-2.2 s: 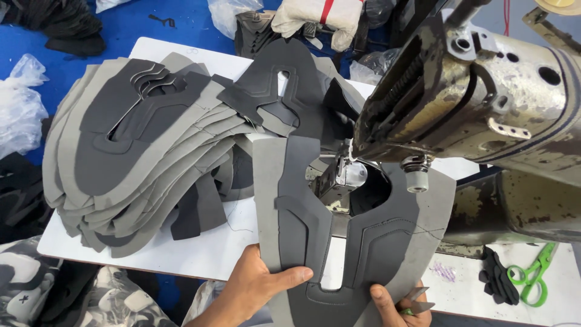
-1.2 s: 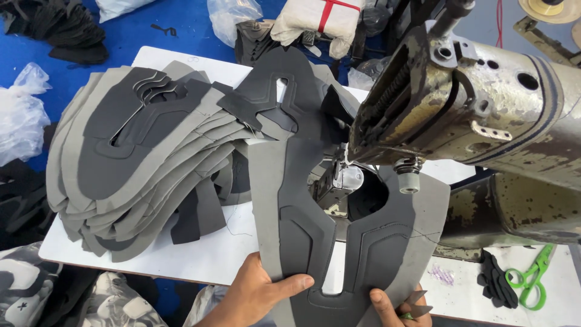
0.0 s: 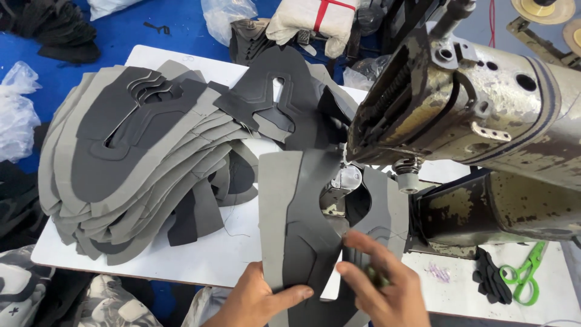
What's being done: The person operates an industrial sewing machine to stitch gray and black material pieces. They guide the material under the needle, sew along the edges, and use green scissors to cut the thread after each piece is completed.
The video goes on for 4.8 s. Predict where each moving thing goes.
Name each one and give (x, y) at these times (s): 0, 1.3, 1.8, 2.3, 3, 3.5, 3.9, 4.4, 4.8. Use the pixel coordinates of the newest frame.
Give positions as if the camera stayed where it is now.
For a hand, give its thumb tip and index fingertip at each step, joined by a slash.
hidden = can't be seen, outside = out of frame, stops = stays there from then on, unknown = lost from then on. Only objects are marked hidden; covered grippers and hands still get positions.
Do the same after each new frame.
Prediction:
gray and black shoe upper: (322, 245) (353, 252) (298, 220) (292, 202) (293, 194) (297, 196) (302, 190) (331, 190) (354, 196)
green thread snips: (377, 275) (384, 294) (347, 241) (336, 220) (343, 202) (352, 202) (353, 200) (424, 234) (438, 258)
left hand: (306, 291)/(304, 267) (344, 252)/(337, 242) (325, 198)/(318, 196) (317, 178)/(321, 175) (315, 170)/(324, 161) (316, 176)/(329, 158) (319, 167)/(329, 150) (325, 170)/(315, 148) (326, 170)/(312, 151)
right hand: (344, 262)/(355, 234) (352, 282)/(358, 279) (316, 235)/(317, 229) (307, 211)/(309, 212) (318, 193)/(323, 196) (329, 192)/(329, 205) (333, 181)/(327, 195) (400, 215)/(413, 208) (407, 239)/(442, 220)

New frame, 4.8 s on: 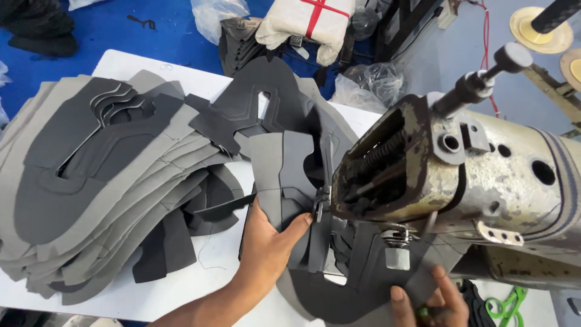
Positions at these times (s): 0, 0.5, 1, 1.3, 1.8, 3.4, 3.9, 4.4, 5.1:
gray and black shoe upper: (340, 241) (347, 249) (337, 247) (337, 249) (325, 234) (320, 197) (314, 198) (309, 199) (309, 199)
gray and black shoe upper: (322, 132) (322, 132) (322, 132) (322, 132) (322, 132) (322, 132) (322, 132) (232, 134) (158, 140)
green thread snips: (427, 314) (409, 326) (406, 319) (409, 319) (404, 306) hidden hidden (304, 286) (205, 228)
left hand: (310, 216)/(296, 190) (314, 248)/(312, 221) (311, 252)/(308, 227) (309, 252)/(307, 224) (310, 236)/(305, 204) (310, 212)/(297, 169) (268, 176)/(257, 146) (246, 158)/(255, 139) (210, 179)/(191, 159)
right hand: (395, 288)/(434, 270) (371, 292)/(427, 267) (362, 298)/(389, 275) (366, 296)/(388, 276) (360, 289)/(379, 262) unknown

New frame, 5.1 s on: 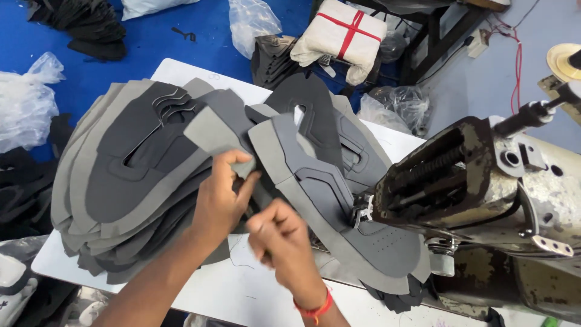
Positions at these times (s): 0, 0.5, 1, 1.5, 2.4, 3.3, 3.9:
gray and black shoe upper: (336, 200) (336, 200) (320, 239) (325, 238) (352, 229) (351, 230) (344, 222)
gray and black shoe upper: (231, 136) (282, 136) stops
green thread snips: (254, 218) (336, 296) (386, 267) (383, 256) (412, 293) (420, 276) (405, 267)
left hand: (258, 177)/(246, 156) (298, 140)/(320, 105) (346, 220)/(349, 204) (346, 219)/(351, 200) (348, 261)/(341, 220) (345, 252)/(338, 218) (343, 216)/(356, 188)
right hand: (266, 213)/(266, 223) (316, 283)/(336, 257) (365, 253)/(377, 232) (363, 243)/(374, 223) (378, 288)/(393, 255) (386, 268)/(403, 239) (374, 258)/(382, 239)

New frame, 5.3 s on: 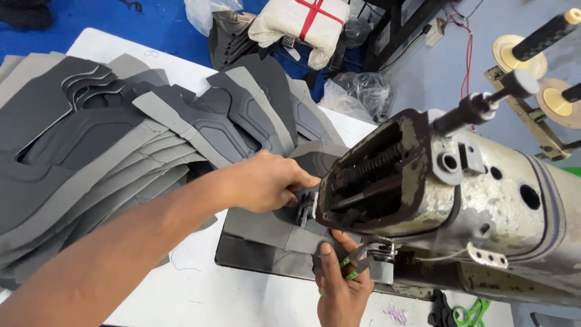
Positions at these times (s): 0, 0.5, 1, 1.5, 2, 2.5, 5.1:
gray and black shoe upper: (286, 223) (322, 167) (294, 184) stops
gray and black shoe upper: (54, 136) (54, 136) (54, 136) (54, 136) (72, 141) hidden (324, 316)
green thread snips: (354, 265) (353, 271) (330, 246) (340, 251) (348, 256) (399, 317) outside
black overlay strip: hidden hidden hidden hidden hidden (372, 300) (397, 324)
left hand: (289, 200)/(326, 187) (289, 183)/(307, 155) (274, 198)/(278, 170) (43, 137)/(39, 113) (106, 143)/(91, 100) unknown
right hand: (325, 248)/(334, 234) (337, 259)/(334, 262) (328, 243)/(332, 235) (312, 264)/(315, 242) (338, 263)/(335, 252) (375, 300)/(378, 291) outside

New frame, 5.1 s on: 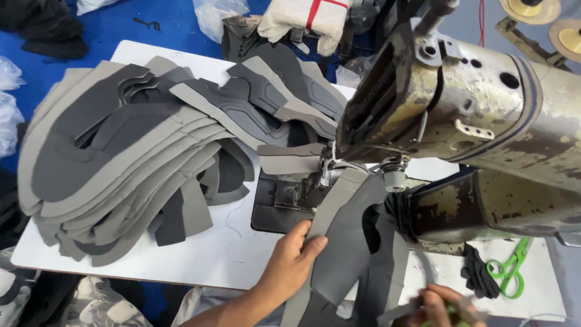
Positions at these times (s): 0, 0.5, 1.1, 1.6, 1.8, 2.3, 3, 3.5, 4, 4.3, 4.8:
gray and black shoe upper: (350, 254) (343, 246) (331, 246) (330, 246) (329, 248) (298, 249) (301, 246) (307, 243) (328, 243) stops
green thread snips: (449, 313) (387, 291) (357, 287) (356, 284) (354, 288) (341, 276) (339, 268) (386, 280) (399, 293) stops
black overlay strip: (425, 268) (354, 251) (320, 259) (319, 259) (318, 258) (296, 253) (300, 250) (300, 225) stops
left hand: (325, 242)/(323, 235) (314, 288)/(322, 267) (305, 289)/(308, 279) (309, 301)/(310, 272) (306, 302)/(309, 270) (289, 305)/(289, 267) (293, 306)/(297, 273) (291, 274)/(288, 246) stops
right hand: (424, 290)/(425, 286) (358, 285)/(362, 271) (330, 281)/(331, 268) (329, 279)/(329, 264) (328, 281)/(329, 268) (306, 277)/(326, 236) (301, 266)/(318, 232) (377, 273)/(382, 262) (369, 282)/(378, 257) stops

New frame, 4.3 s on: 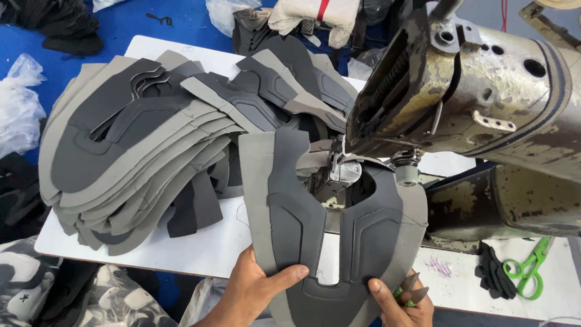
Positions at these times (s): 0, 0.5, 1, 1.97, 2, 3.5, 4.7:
gray and black shoe upper: (334, 241) (333, 240) (335, 240) (322, 236) (321, 236) (295, 224) (283, 188)
green thread snips: (409, 292) (406, 291) (406, 291) (369, 254) (368, 253) (352, 242) (337, 197)
black overlay strip: (309, 221) (308, 221) (310, 220) (320, 243) (319, 243) (307, 233) (298, 186)
left hand: (303, 270)/(294, 245) (301, 269)/(295, 248) (303, 269)/(298, 251) (311, 293)/(306, 264) (310, 293)/(306, 263) (320, 204)/(321, 205) (314, 164)/(322, 162)
right hand: (376, 280)/(388, 255) (374, 278)/(387, 255) (376, 280)/(388, 256) (328, 255)/(343, 222) (327, 255)/(341, 223) (322, 237)/(320, 233) (313, 187)/(315, 195)

